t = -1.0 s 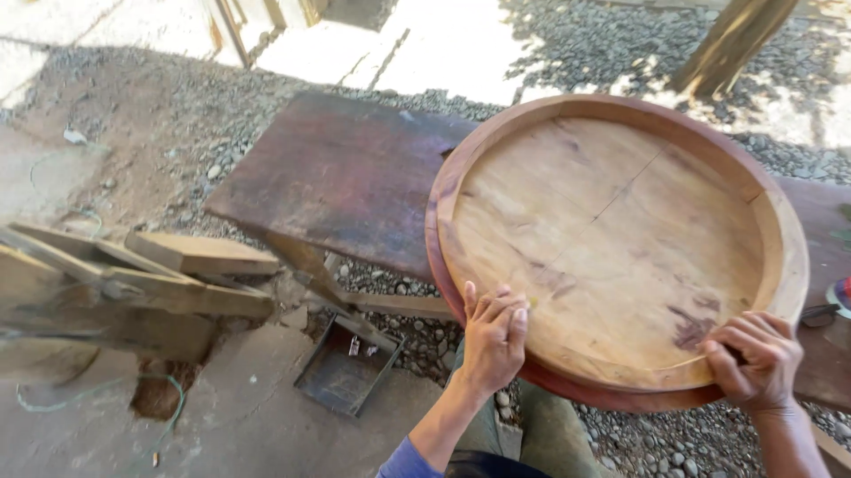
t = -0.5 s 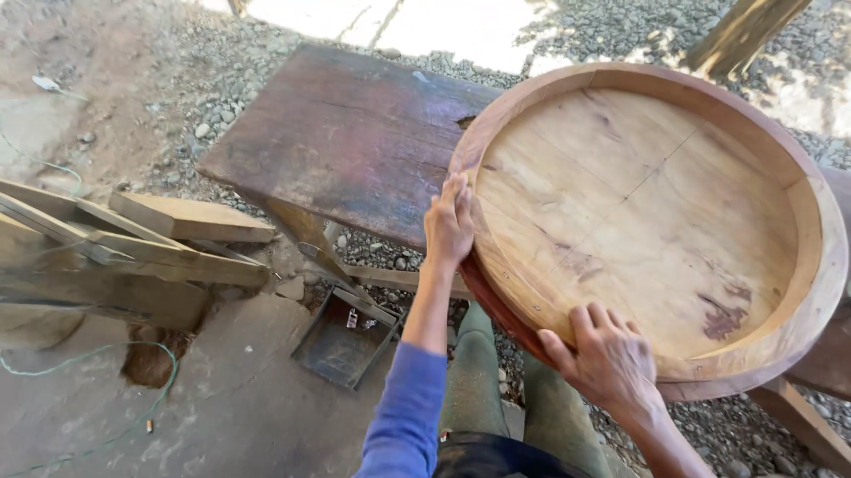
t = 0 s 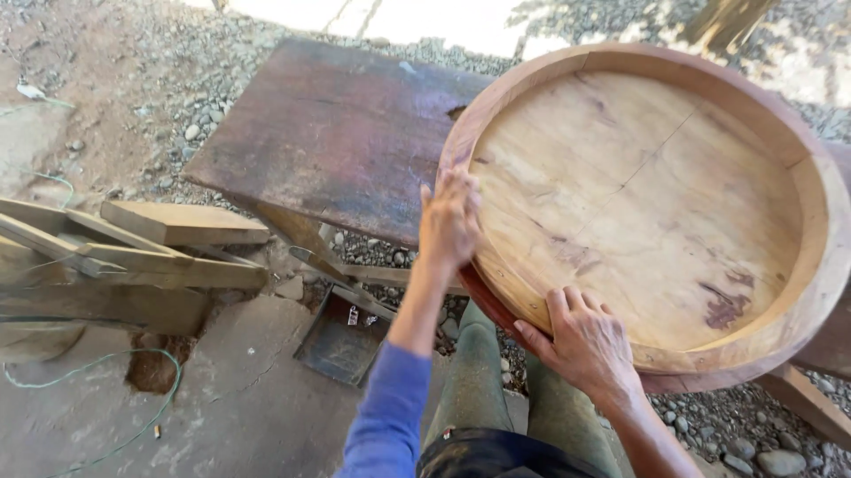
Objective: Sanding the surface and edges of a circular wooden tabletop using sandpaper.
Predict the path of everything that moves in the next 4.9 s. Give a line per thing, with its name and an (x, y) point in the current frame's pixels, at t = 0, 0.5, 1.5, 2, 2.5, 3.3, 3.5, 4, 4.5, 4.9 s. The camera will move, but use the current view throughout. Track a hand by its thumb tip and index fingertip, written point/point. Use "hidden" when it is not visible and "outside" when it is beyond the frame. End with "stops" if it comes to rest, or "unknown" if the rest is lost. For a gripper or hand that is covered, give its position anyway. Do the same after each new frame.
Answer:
small dark gray sandpaper piece with yellow backing: hidden hidden (463, 210) (487, 312) (470, 340) (491, 355) (412, 236) (441, 237) (455, 256) hidden
left hand: (478, 197)/(478, 185) (481, 212)/(478, 191) (454, 220)/(451, 203) (448, 306)/(481, 299) (434, 342)/(468, 329) (470, 333)/(478, 332) (427, 246)/(417, 233) (471, 239)/(461, 222) (481, 258)/(469, 236) (443, 182)/(438, 163)
right hand: (518, 322)/(554, 304) (518, 316)/(552, 299) (523, 316)/(554, 306) (512, 333)/(514, 313) (504, 358)/(500, 344) (513, 346)/(515, 347) (574, 280)/(582, 275) (565, 262)/(579, 271) (558, 261)/(571, 273) (555, 259)/(568, 271)

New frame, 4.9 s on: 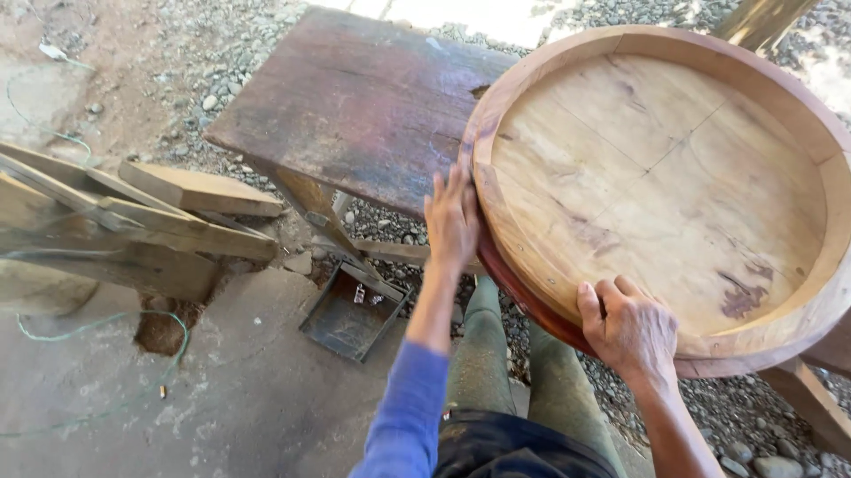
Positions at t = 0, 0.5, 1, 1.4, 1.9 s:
small dark gray sandpaper piece with yellow backing: hidden hidden hidden (484, 165) (497, 196)
left hand: (472, 195)/(467, 174) (475, 182)/(471, 162) (475, 194)/(470, 178) (483, 172)/(478, 158) (501, 208)/(494, 188)
right hand: (585, 288)/(597, 301) (563, 299)/(597, 304) (564, 300)/(601, 308) (572, 297)/(601, 294) (574, 305)/(607, 304)

